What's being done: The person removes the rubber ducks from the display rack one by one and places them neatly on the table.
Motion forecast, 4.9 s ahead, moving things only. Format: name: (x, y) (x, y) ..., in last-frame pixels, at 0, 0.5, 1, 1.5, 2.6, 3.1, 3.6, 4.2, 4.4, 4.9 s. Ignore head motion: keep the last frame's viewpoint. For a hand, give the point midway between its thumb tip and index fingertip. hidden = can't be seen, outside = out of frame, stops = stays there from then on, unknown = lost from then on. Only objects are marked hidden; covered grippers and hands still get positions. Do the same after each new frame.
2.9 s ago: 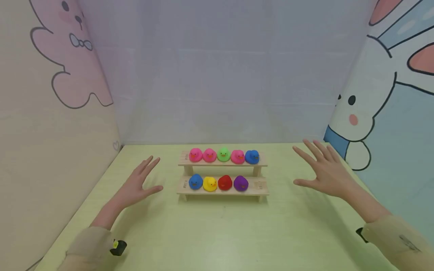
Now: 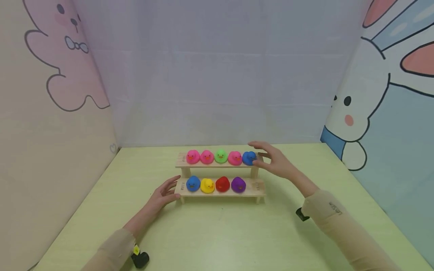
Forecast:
blue rubber duck: (249, 158) (249, 158) (250, 158) (250, 158) (259, 151) (266, 149) (272, 152) (273, 162) (272, 167) (272, 167)
right hand: (250, 154) (250, 156) (249, 156) (249, 157) (260, 150) (267, 148) (272, 150) (272, 160) (272, 164) (272, 166)

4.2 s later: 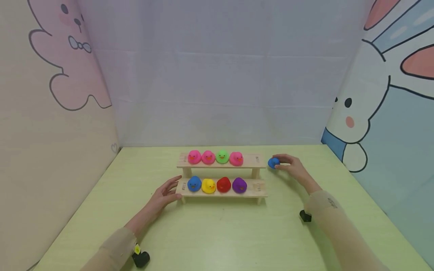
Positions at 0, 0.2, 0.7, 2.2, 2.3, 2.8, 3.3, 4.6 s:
right hand: (273, 161) (273, 164) (273, 167) (272, 161) (270, 157) (265, 141) (254, 136) (238, 153)

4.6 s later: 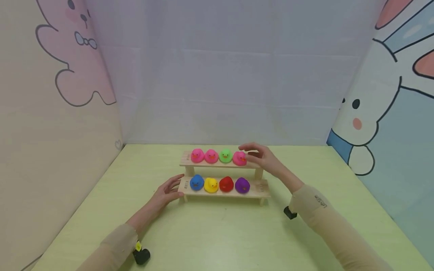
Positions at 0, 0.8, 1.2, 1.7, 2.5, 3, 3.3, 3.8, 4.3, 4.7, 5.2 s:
pink rubber duck: (239, 158) (240, 158) (240, 158) (240, 158) (240, 156) (241, 155) (241, 154) (243, 152) (262, 151) (275, 152) (285, 156)
right hand: (241, 153) (239, 156) (239, 158) (238, 158) (239, 155) (240, 153) (240, 153) (242, 151) (261, 149) (273, 151) (284, 155)

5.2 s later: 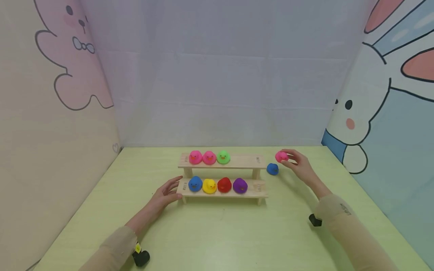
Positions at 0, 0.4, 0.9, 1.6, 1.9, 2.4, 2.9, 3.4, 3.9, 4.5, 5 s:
pink rubber duck: (281, 157) (287, 162) (288, 170) stops
right hand: (280, 155) (286, 161) (287, 168) (288, 168) (288, 168) (287, 161) (281, 141) (263, 134) (246, 134) (232, 141) (223, 148)

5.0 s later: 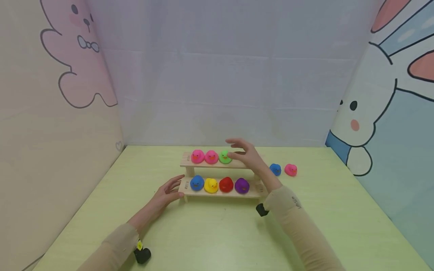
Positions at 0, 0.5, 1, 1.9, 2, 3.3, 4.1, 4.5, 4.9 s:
green rubber duck: (225, 157) (225, 157) (225, 156) (226, 156) (226, 156) (250, 142) (281, 143) (293, 148) (300, 155)
right hand: (225, 147) (223, 154) (222, 155) (222, 155) (222, 155) (248, 141) (280, 141) (293, 147) (299, 152)

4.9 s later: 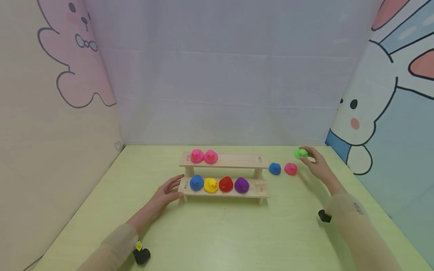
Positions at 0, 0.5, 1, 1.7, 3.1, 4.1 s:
green rubber duck: (300, 154) (306, 162) (310, 168) stops
right hand: (300, 152) (305, 160) (309, 165) (309, 169) (304, 145) (258, 123)

